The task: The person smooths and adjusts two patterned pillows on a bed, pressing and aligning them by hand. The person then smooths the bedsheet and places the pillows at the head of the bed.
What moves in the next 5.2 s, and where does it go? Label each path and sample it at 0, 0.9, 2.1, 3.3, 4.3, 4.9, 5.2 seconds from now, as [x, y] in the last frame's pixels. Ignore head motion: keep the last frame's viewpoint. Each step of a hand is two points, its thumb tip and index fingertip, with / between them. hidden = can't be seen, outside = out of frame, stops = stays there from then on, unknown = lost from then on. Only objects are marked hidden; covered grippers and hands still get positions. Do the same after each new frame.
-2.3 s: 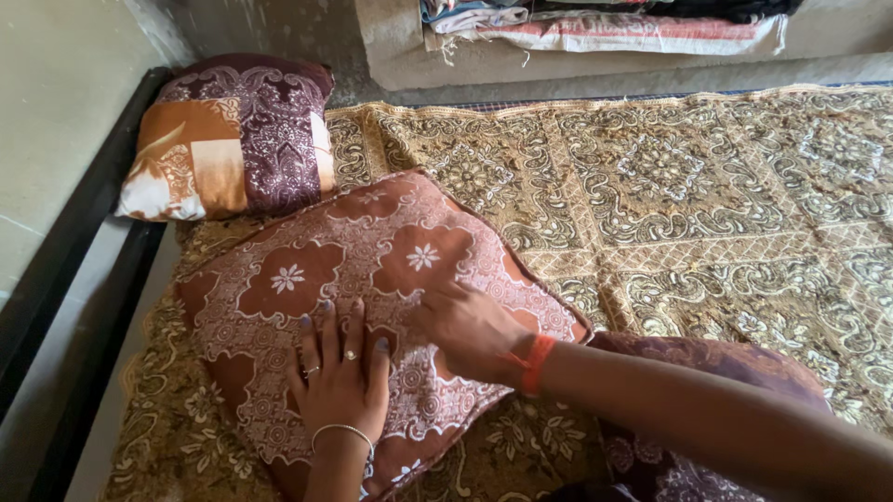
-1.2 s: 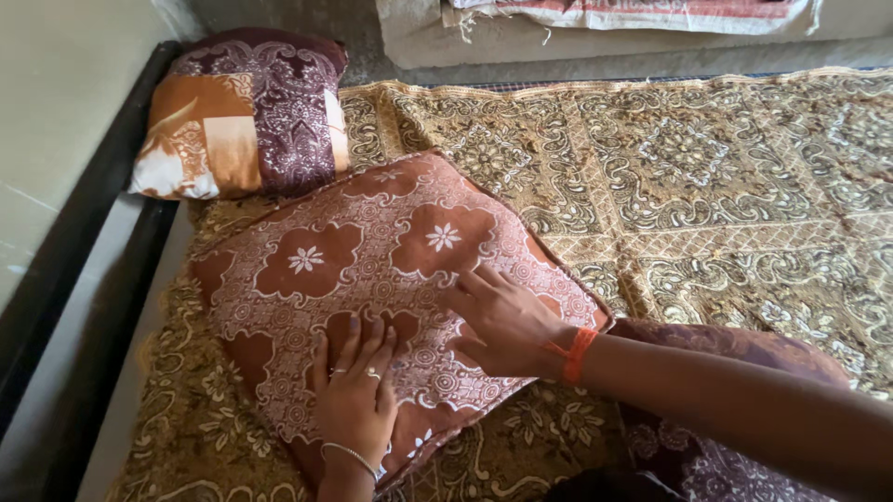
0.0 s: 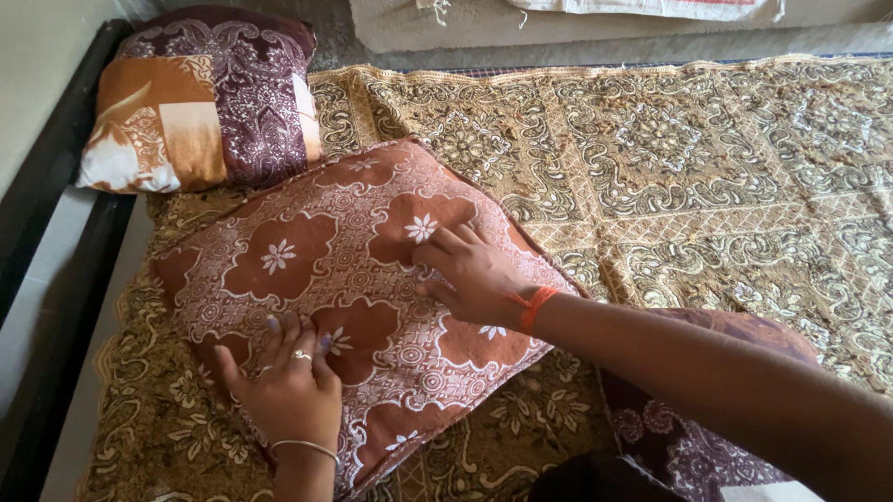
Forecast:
brown floral pillow: [363, 300] [363, 300] [363, 300] [386, 298] [377, 295] [375, 291] [376, 288]
left hand: [309, 352]/[308, 327] [375, 350]/[317, 297] [461, 327]/[436, 275] [460, 295]/[438, 243] [433, 248]/[404, 207] stops
right hand: [420, 290]/[417, 259] [424, 296]/[421, 267] [523, 336]/[551, 317] [518, 276]/[513, 285] [500, 229]/[512, 231] [517, 212]/[514, 217] [479, 172]/[493, 170]

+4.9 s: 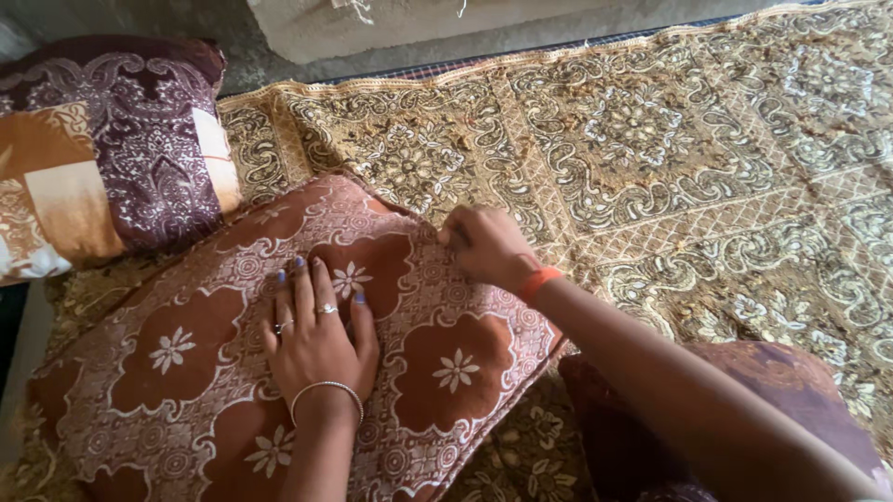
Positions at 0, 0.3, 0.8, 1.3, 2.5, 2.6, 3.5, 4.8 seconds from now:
brown floral pillow: [293, 363] [296, 357] [297, 356] [298, 353] [289, 356] [290, 356] [300, 360] [278, 392]
left hand: [353, 300]/[312, 260] [352, 297]/[312, 258] [356, 300]/[318, 255] [321, 292]/[311, 262] [222, 250]/[216, 261] [220, 251]/[216, 263] [169, 323]/[163, 316] [172, 467]/[89, 486]
right hand: [450, 232]/[449, 237] [399, 196]/[418, 189] [395, 216]/[416, 223] [336, 249]/[344, 215] [340, 257]/[343, 215] [342, 258]/[346, 216] [273, 354]/[274, 290] outside/[195, 429]

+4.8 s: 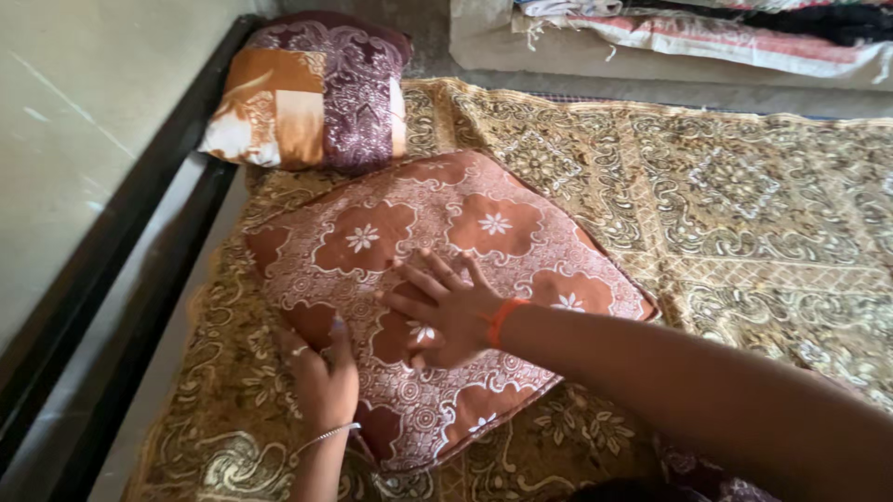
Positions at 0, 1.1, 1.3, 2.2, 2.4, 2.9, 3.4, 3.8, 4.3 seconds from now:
brown floral pillow: [433, 293] [432, 302] [427, 305] [424, 306] [419, 311] [421, 318] [419, 310] [420, 309] [430, 311]
left hand: [341, 322]/[280, 316] [338, 351]/[324, 414] [319, 338]/[314, 396] [377, 378]/[328, 398] [357, 376]/[339, 389] [360, 360]/[331, 372] [367, 343]/[347, 300] [368, 343]/[349, 297] [360, 337]/[358, 301]
right hand: [403, 362]/[377, 296] [399, 381]/[374, 305] [375, 359]/[359, 289] [368, 345]/[351, 295] [372, 341]/[349, 296] [384, 335]/[360, 298] [419, 411]/[389, 357] [434, 433]/[409, 407] [450, 441]/[447, 428]

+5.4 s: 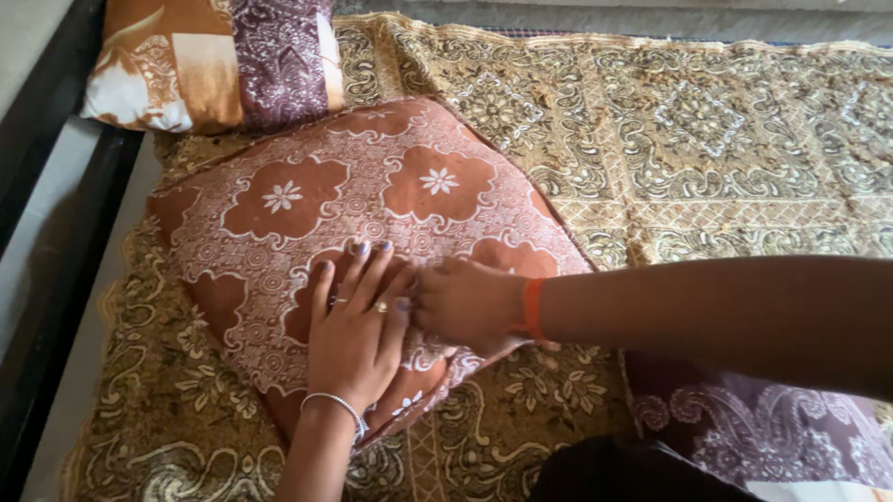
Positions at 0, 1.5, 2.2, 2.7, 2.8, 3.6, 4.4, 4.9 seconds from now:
brown floral pillow: [363, 258] [358, 254] [353, 254] [352, 250] [348, 251] [375, 258] [369, 255] [321, 246]
left hand: [399, 303]/[407, 266] [385, 287]/[378, 246] [388, 290]/[378, 240] [385, 290]/[372, 242] [379, 289]/[364, 243] [283, 279]/[182, 288] [203, 308]/[211, 327] [82, 245]/[87, 261]
right hand: [465, 344]/[434, 319] [527, 271]/[508, 271] [537, 279]/[533, 258] [541, 237]/[536, 231] [540, 225]/[532, 216] [445, 165]/[461, 160] [468, 116]/[471, 122] [439, 131]/[443, 138]

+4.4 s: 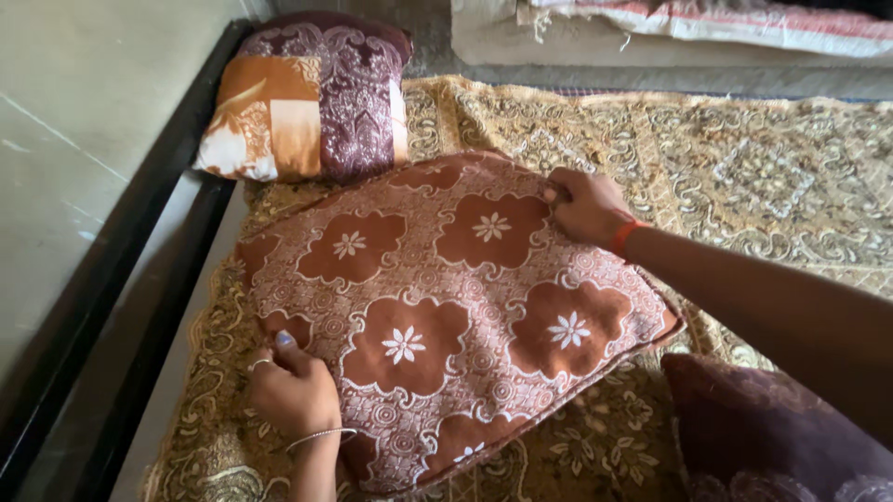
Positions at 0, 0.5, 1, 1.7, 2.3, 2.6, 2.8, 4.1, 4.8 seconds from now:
brown floral pillow: [440, 307] [400, 293] [271, 245] [241, 255] [258, 247] [243, 253] [243, 253] [243, 253] [234, 278]
left hand: [285, 334]/[285, 353] [206, 265]/[204, 280] [128, 113]/[105, 113] [277, 209]/[224, 167] [336, 239]/[306, 191] [305, 257]/[292, 205] [260, 261]/[269, 222] [225, 264]/[189, 200] [299, 253]/[267, 202]
right hand: [551, 190]/[551, 195] [523, 200]/[524, 206] [414, 256]/[404, 252] [429, 238]/[420, 254] [415, 224]/[436, 245] [358, 252]/[337, 229] [269, 398]/[258, 312] [235, 374]/[249, 323] [401, 231]/[399, 253]

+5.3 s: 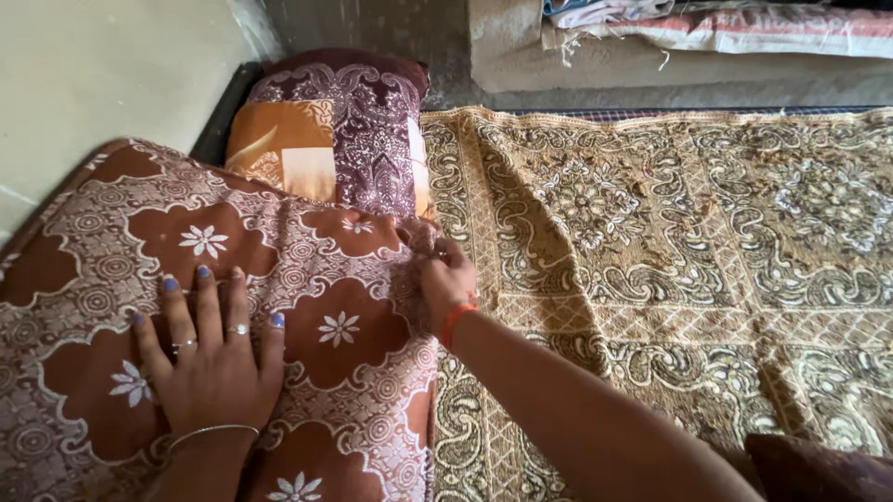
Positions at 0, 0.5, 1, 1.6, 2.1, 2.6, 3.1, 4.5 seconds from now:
left hand: [272, 322]/[233, 271] [255, 335]/[223, 288] [259, 330]/[227, 282] [248, 334]/[218, 286] [298, 435]/[249, 374] [269, 495]/[233, 427] [257, 500]/[228, 434] [250, 451]/[222, 389]
right hand: [421, 254]/[424, 239] [339, 300]/[345, 250] [348, 312]/[347, 261] [341, 315]/[336, 264] [377, 338]/[373, 298] [279, 498]/[269, 403] outside/[257, 403] [270, 408]/[264, 338]

